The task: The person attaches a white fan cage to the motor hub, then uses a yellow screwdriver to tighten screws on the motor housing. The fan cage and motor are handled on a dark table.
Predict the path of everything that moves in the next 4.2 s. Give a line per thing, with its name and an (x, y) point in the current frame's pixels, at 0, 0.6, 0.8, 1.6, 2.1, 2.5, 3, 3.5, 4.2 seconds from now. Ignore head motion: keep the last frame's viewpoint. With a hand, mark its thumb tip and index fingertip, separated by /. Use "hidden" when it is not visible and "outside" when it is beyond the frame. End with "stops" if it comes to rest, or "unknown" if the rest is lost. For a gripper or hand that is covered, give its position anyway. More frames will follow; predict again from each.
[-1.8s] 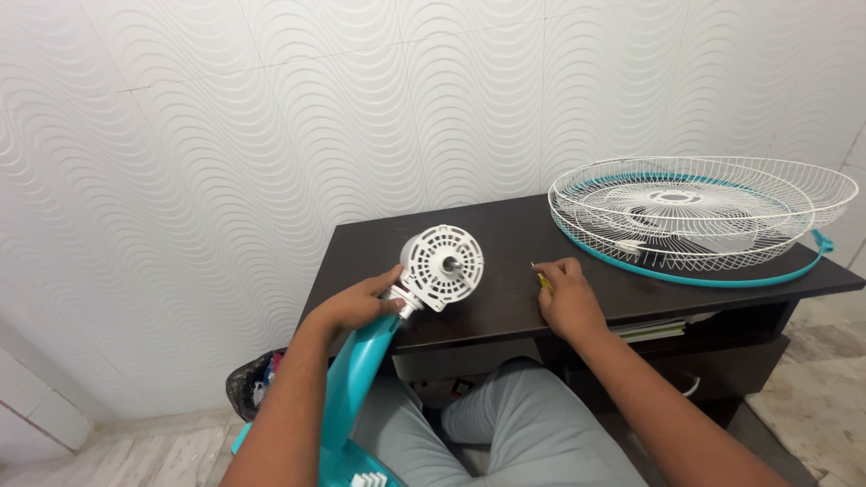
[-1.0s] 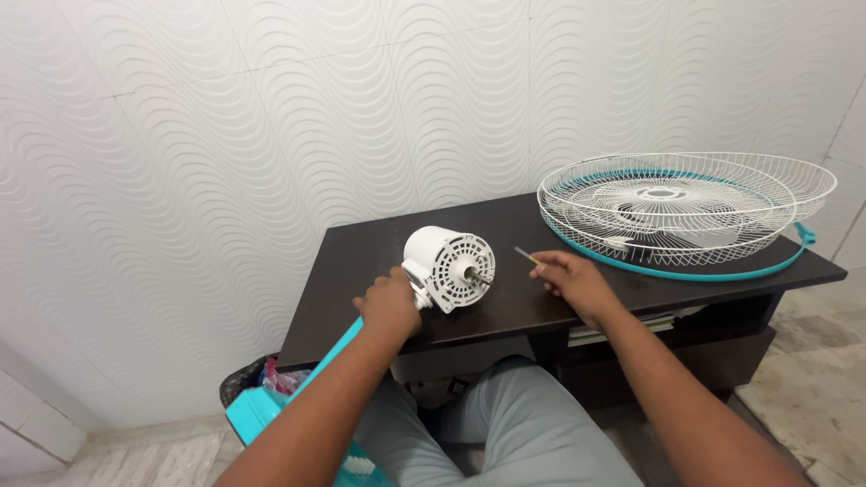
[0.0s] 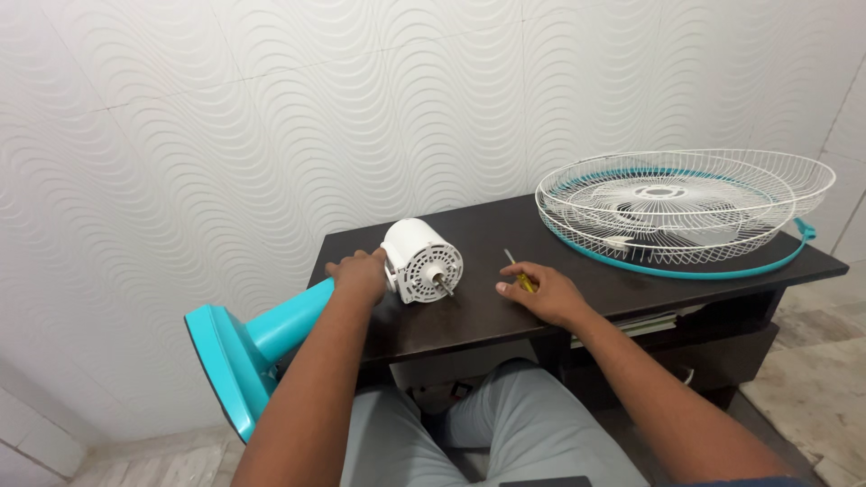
teal fan stand with white motor: (309, 308) (343, 257) (348, 279) (347, 277) (347, 277) (347, 278) (346, 278) (346, 279) (347, 269)
left hand: (371, 284)/(379, 262) (417, 252)/(414, 234) (427, 256)/(423, 231) (447, 287)/(433, 234) (455, 286)/(436, 232) (455, 290)/(437, 231) (454, 290)/(436, 230) (454, 292)/(436, 231) (452, 287)/(442, 227)
right hand: (498, 289)/(505, 275) (508, 293)/(507, 265) (516, 278)/(519, 255) (517, 285)/(509, 284) (519, 283)/(514, 282) (517, 282)/(520, 282) (516, 278)/(526, 280) (515, 279)/(523, 279) (517, 271)/(524, 268)

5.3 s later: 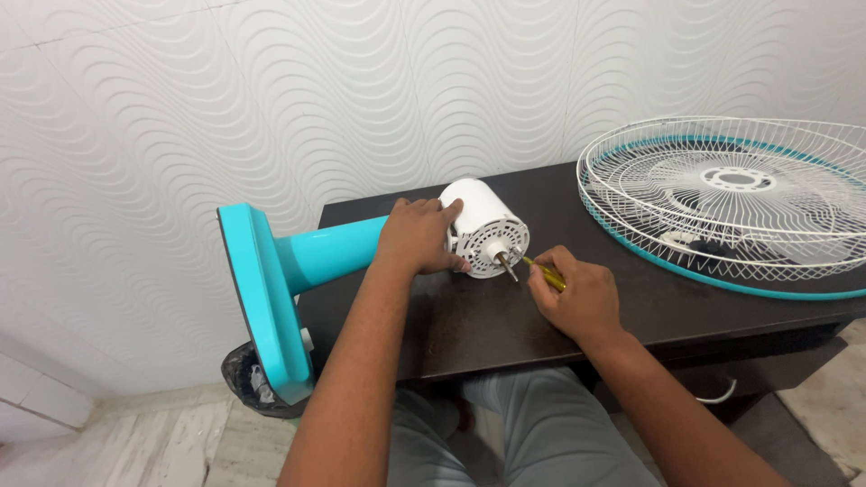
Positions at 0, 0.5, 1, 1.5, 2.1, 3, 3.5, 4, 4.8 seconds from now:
teal fan stand with white motor: (349, 246) (350, 247) (357, 229) (360, 228) (356, 226) (358, 241) (347, 262) stops
yellow screwdriver: (544, 272) (535, 270) (514, 253) (513, 250) (515, 244) (517, 260) (525, 266) (515, 265) (518, 262)
left hand: (466, 277)/(455, 205) (461, 275)/(454, 207) (451, 250)/(444, 202) (453, 250)/(444, 208) (446, 246)/(442, 203) (452, 272)/(445, 213) (457, 292)/(434, 215) stops
right hand: (533, 268)/(541, 263) (526, 264)/(533, 261) (507, 247)/(513, 247) (505, 249)/(512, 246) (506, 241)/(511, 234) (517, 258)/(522, 256) (524, 263)/(524, 256) (514, 265)/(515, 254) (517, 262)/(518, 251)

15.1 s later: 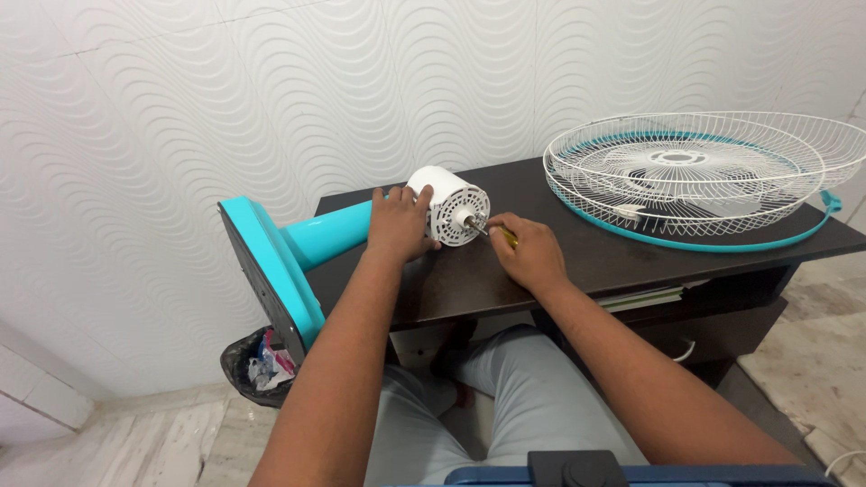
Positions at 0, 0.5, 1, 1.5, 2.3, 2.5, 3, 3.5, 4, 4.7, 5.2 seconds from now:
yellow screwdriver: (503, 234) (502, 232) (500, 233) (506, 231) (504, 232) (504, 232) (503, 232) (504, 232) (502, 236) (509, 232) (529, 196)
right hand: (494, 229)/(492, 220) (494, 228)/(501, 223) (493, 231)/(500, 223) (496, 222)/(504, 221) (496, 231)/(497, 221) (494, 226)/(499, 217) (494, 231)/(496, 222) (495, 232)/(497, 223) (493, 235)/(493, 224) (494, 224)/(500, 221) (509, 215)/(510, 210)

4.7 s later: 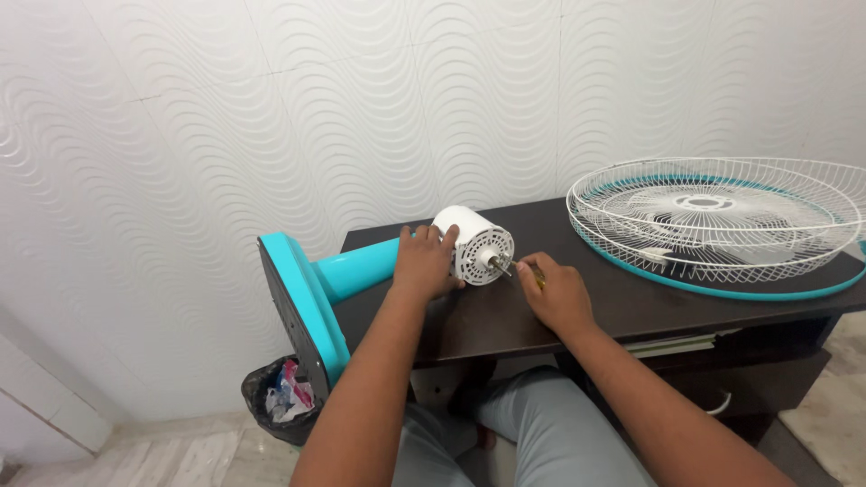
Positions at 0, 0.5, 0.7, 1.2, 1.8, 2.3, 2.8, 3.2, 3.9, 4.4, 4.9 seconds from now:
yellow screwdriver: (532, 273) (552, 239) (532, 238) (520, 235) (523, 234) (522, 235) (520, 233) (527, 233) (551, 246) (532, 258) (533, 288)
right hand: (518, 265)/(523, 262) (533, 256)/(534, 251) (516, 275)/(522, 267) (510, 271)/(518, 266) (509, 273)/(517, 264) (509, 272)/(516, 263) (510, 269)/(516, 262) (512, 270)/(522, 264) (531, 266)/(536, 265) (520, 282)/(534, 282) (583, 271)/(589, 271)

